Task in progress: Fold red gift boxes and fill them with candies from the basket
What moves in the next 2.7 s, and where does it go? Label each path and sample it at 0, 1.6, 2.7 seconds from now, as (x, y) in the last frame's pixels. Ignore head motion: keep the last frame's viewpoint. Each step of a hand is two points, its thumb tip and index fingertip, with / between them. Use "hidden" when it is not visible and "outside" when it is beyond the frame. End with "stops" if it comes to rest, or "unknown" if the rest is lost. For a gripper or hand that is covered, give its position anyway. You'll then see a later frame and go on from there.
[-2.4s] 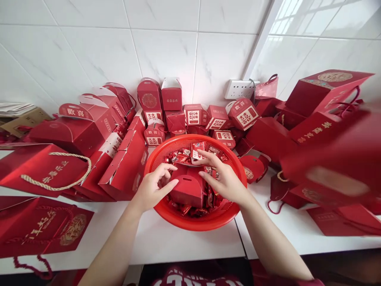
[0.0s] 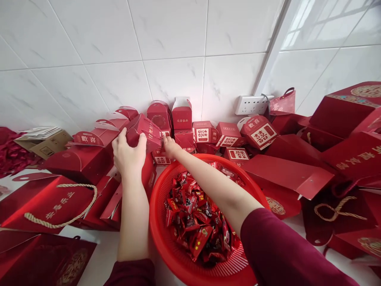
red gift box with rounded flaps: (145, 133) (162, 141) (153, 124)
left hand: (143, 135)/(126, 128) (162, 137)/(152, 130) (152, 127)/(138, 118)
right hand: (160, 150)/(160, 141) (166, 164)/(167, 158) (162, 153)/(163, 147)

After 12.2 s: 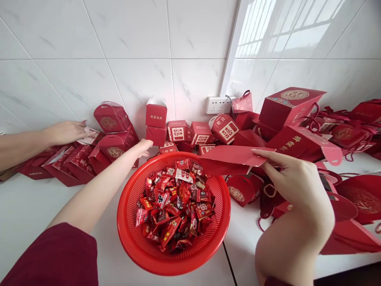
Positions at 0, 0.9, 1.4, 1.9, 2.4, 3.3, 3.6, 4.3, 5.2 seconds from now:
long red box with window: (233, 160) (233, 159) (228, 152) (230, 139) (232, 148) (219, 155) stops
red gift box with gold emblem and white lining: hidden hidden hidden (321, 207) (321, 207) (321, 207) (318, 210) (174, 187) (172, 188)
left hand: (155, 140)/(153, 139) (161, 130)/(157, 134) unknown
right hand: (265, 162)/(254, 152) (266, 162)/(253, 150) (263, 150)/(258, 155) (253, 147)/(259, 165) (257, 146)/(256, 148) (326, 191)/(328, 177) (344, 213)/(346, 208) (178, 208)/(185, 214) (190, 191)/(192, 193)

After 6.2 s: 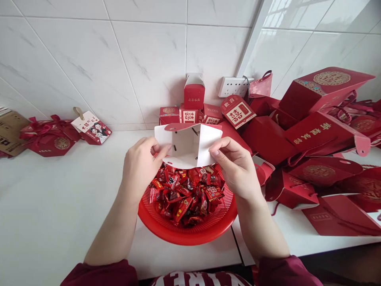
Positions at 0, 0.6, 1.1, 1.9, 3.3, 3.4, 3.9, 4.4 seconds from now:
red gift box with gold emblem and white lining: (188, 144) (190, 148) (189, 158) (178, 151) (172, 153) (171, 153) (168, 156) (165, 140)
left hand: (169, 147)/(158, 158) (171, 153)/(163, 173) (197, 177)/(199, 152) (175, 166)/(176, 140) (170, 156)/(165, 147) (170, 156)/(166, 148) (166, 159)/(167, 160) (160, 151)/(164, 151)
right hand: (213, 150)/(210, 153) (202, 154)/(209, 154) (208, 158)/(213, 169) (201, 162)/(206, 168) (227, 157)/(221, 157) (227, 157)/(221, 158) (218, 159)/(217, 163) (203, 212)/(194, 228)

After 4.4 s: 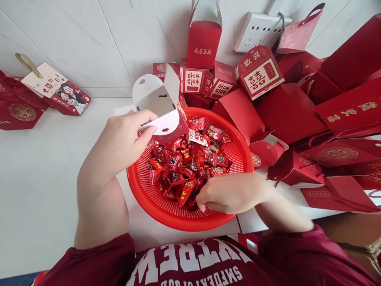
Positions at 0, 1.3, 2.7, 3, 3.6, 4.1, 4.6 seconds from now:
red gift box with gold emblem and white lining: (161, 110) (64, 75) (141, 113) (142, 113) stops
red plastic basket of candies: (190, 168) (184, 167) (181, 153) stops
left hand: (154, 126)/(160, 126) (44, 104)/(47, 78) (142, 129)/(150, 123) (142, 128)/(150, 123) stops
right hand: (209, 197)/(199, 212) (201, 234)/(194, 218) (177, 178)/(175, 160) (171, 173)/(165, 163) (172, 170)/(169, 173) (175, 178)/(163, 172) (171, 155)/(154, 151)

